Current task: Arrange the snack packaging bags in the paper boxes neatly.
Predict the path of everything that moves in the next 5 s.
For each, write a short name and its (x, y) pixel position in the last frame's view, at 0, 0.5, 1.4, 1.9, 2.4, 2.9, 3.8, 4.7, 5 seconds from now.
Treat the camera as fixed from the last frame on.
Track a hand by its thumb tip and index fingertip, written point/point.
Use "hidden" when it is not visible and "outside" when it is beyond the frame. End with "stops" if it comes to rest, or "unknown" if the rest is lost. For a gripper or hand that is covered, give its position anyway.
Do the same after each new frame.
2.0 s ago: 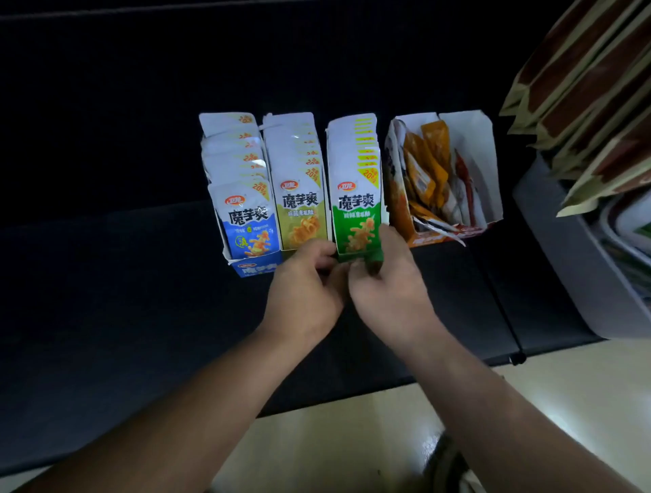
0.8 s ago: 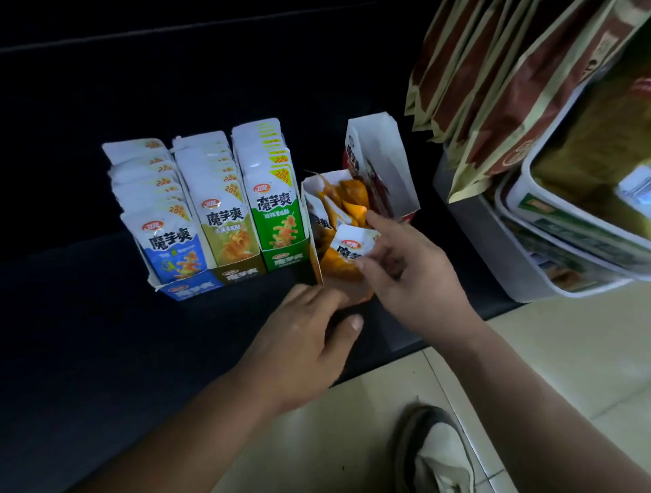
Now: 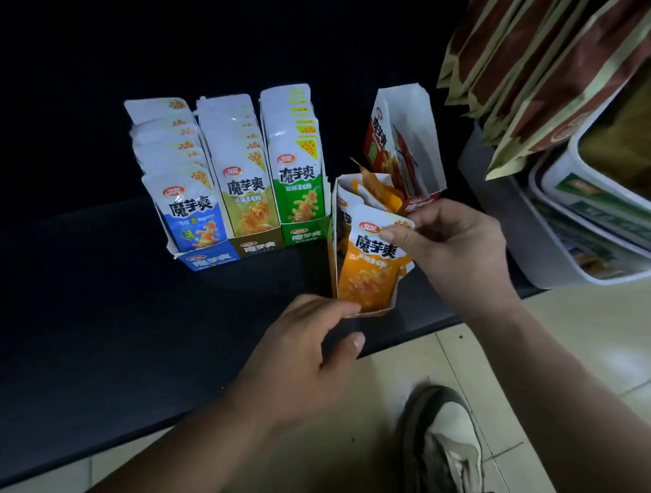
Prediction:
orange snack packet: (372, 259) (383, 294) (383, 306) (383, 306) (383, 306) (383, 306) (383, 306) (386, 293) (382, 311)
orange snack packet: hidden (361, 267) (352, 262) (329, 268) (338, 277) (406, 273) (390, 265) (376, 276) (381, 309)
orange snack packet: hidden (391, 215) (389, 214) (380, 208) (391, 192) (387, 220) (389, 208) (396, 207) (391, 210)
left hand: (359, 335)/(363, 305) (360, 305)/(363, 303) (351, 258)/(357, 277) (307, 275)/(306, 224) (322, 294)/(326, 279) (365, 295)/(376, 279) (371, 268)/(377, 296) (359, 275)/(364, 287) (370, 295)/(362, 310)
right hand: (388, 232)/(403, 235) (395, 261)/(388, 262) (385, 223)/(394, 257) (359, 276)/(378, 250) (395, 215)/(393, 222) (419, 192)/(419, 199) (421, 189)/(421, 192) (442, 169)/(442, 174) (444, 173)/(446, 178)

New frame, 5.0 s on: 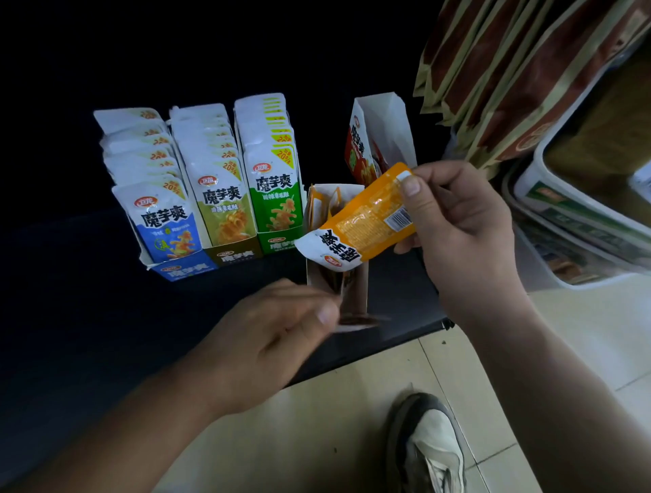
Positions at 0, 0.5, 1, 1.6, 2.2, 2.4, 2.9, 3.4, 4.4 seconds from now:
orange snack packet: (359, 221) (288, 253) (309, 254) (339, 312) hidden hidden hidden hidden hidden
orange snack packet: hidden hidden hidden (327, 245) (327, 245) (327, 245) (325, 252) (292, 230) (370, 228)
orange snack packet: hidden hidden hidden (347, 234) (364, 238) (366, 231) (354, 234) (354, 236) hidden
left hand: (334, 307)/(334, 320) (270, 254)/(270, 229) (287, 259)/(296, 228) (282, 338)/(345, 300) (336, 321)/(344, 326) (338, 300)/(329, 333) (326, 252)/(312, 271) (257, 231)/(267, 227) (279, 261)/(296, 251)
right hand: (409, 184)/(410, 189) (363, 213)/(345, 238) (366, 259)/(359, 262) (322, 281)/(360, 282) (370, 223)/(372, 251) (377, 200)/(376, 234) (374, 219)/(358, 240) (360, 229)/(372, 247) (388, 216)/(392, 218)

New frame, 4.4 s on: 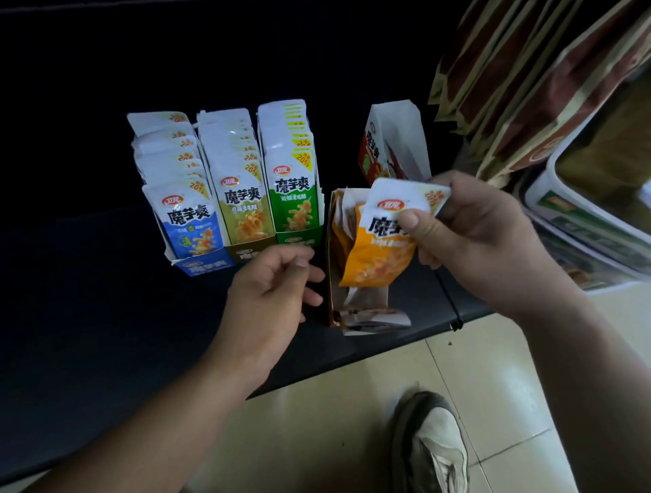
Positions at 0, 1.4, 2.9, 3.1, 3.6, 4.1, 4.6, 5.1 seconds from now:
orange snack packet: (390, 232) (367, 304) hidden hidden hidden hidden hidden hidden
orange snack packet: hidden (361, 241) (376, 232) (363, 287) (366, 295) (366, 295) (366, 295) hidden
orange snack packet: hidden hidden hidden (341, 252) (334, 246) (380, 225) (322, 243) (378, 250)
left hand: (300, 261)/(316, 251) (347, 239)/(363, 232) (319, 269)/(333, 269) (323, 240)/(325, 252) (322, 238)/(324, 250) (331, 251)/(330, 237) (294, 232)/(299, 224) (363, 236)/(381, 219)
right hand: (408, 221)/(410, 223) (395, 258)/(393, 254) (398, 227)/(389, 217) (378, 283)/(366, 284) (376, 267)/(370, 253) (392, 236)/(381, 229) (405, 234)/(399, 209) (402, 244)/(385, 235)

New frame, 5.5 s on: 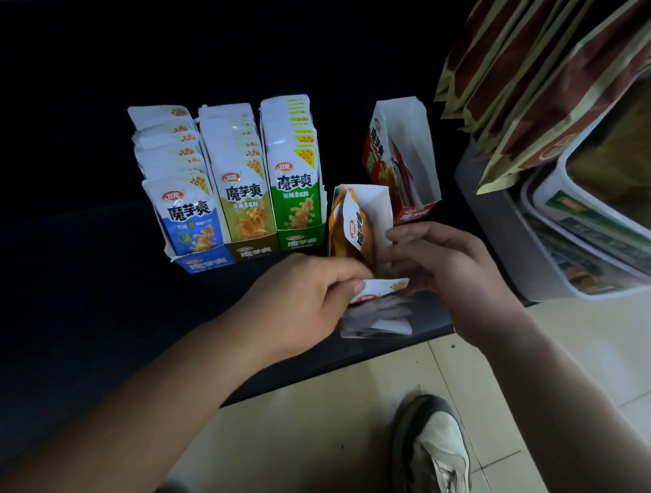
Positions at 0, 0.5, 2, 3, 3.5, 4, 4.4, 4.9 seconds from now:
orange snack packet: (356, 229) (368, 220) (369, 245) (369, 284) hidden hidden hidden hidden
orange snack packet: hidden hidden (366, 213) (363, 239) (376, 258) (394, 201) (437, 164) (379, 256)
left hand: (359, 282)/(375, 283) (352, 299)/(359, 310) (327, 260)/(338, 243) (364, 225)/(362, 202) (360, 270)/(354, 270) (339, 246)/(336, 207) (361, 288)/(364, 258) (324, 295)/(359, 298)
right hand: (402, 241)/(390, 239) (378, 216)/(378, 238) (402, 236)/(387, 235) (405, 236)/(389, 234) (409, 211)/(395, 234) (427, 196)/(433, 185) (470, 171)/(490, 167) (402, 247)/(396, 246)

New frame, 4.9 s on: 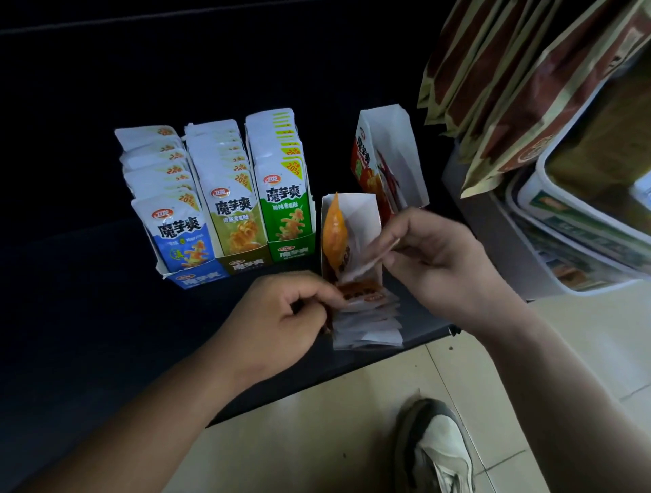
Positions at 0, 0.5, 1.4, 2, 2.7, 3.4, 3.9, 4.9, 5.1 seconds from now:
orange paper display box: (352, 264) (352, 264) (352, 264) (352, 264) (350, 266) (350, 265) (351, 259) (331, 185) (331, 187)
orange snack packet: (366, 264) (355, 279) hidden hidden hidden hidden hidden hidden hidden
orange snack packet: (336, 236) (335, 232) (364, 193) (339, 265) hidden hidden hidden hidden hidden
orange snack packet: hidden (333, 246) (320, 244) (276, 187) (349, 187) (349, 187) (349, 187) hidden hidden
left hand: (315, 305)/(349, 307) (322, 232)/(314, 244) (287, 219)/(292, 235) (239, 178)/(249, 181) (293, 308)/(321, 263) (339, 270)/(318, 235) (331, 281)/(331, 253) (335, 264)/(338, 241) (333, 273)/(333, 243)
right hand: (389, 254)/(383, 254) (374, 266)/(359, 270) (417, 199)/(427, 197) (359, 267)/(337, 258) (383, 258)/(378, 248) (380, 251)/(388, 233) (370, 251)/(379, 255) (396, 233)/(395, 216) (391, 227)/(397, 197)

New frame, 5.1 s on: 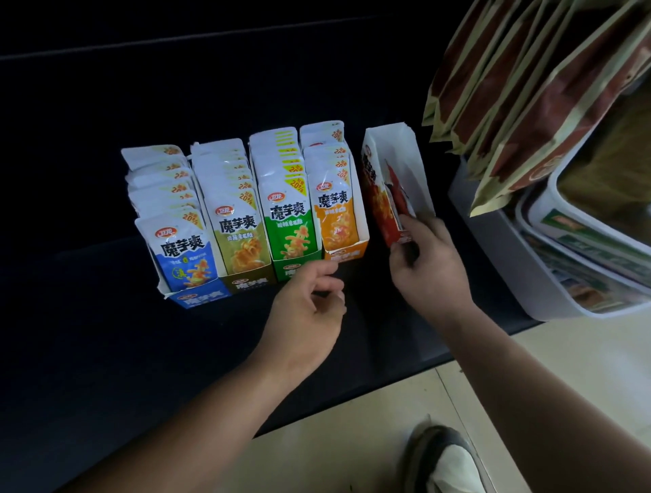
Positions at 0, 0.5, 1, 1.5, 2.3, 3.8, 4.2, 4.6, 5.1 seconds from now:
red paper display box: (397, 185) (398, 250) (400, 295) (400, 294) (385, 298) (383, 313) stops
red snack packet: hidden hidden (375, 301) (375, 302) (357, 313) (326, 298) (332, 302) (375, 353) (357, 381)
red snack packet: hidden hidden hidden (396, 271) (412, 265) (360, 334) (394, 300) (407, 297) (428, 284)
left hand: (338, 293)/(339, 262) (354, 332)/(354, 304) (391, 370)/(363, 354) (369, 288)/(381, 272) (348, 310)/(338, 326) (319, 287)/(325, 295) (321, 303)/(329, 298) (356, 346)/(379, 344) (299, 336)/(349, 335)
right hand: (398, 245)/(403, 215) (380, 313)/(384, 320) (418, 311)/(415, 287) (384, 308)/(406, 261) (415, 284)/(418, 292) (370, 330)/(394, 322) (413, 281)/(419, 305) (439, 264)/(437, 285) (487, 256)/(487, 276)

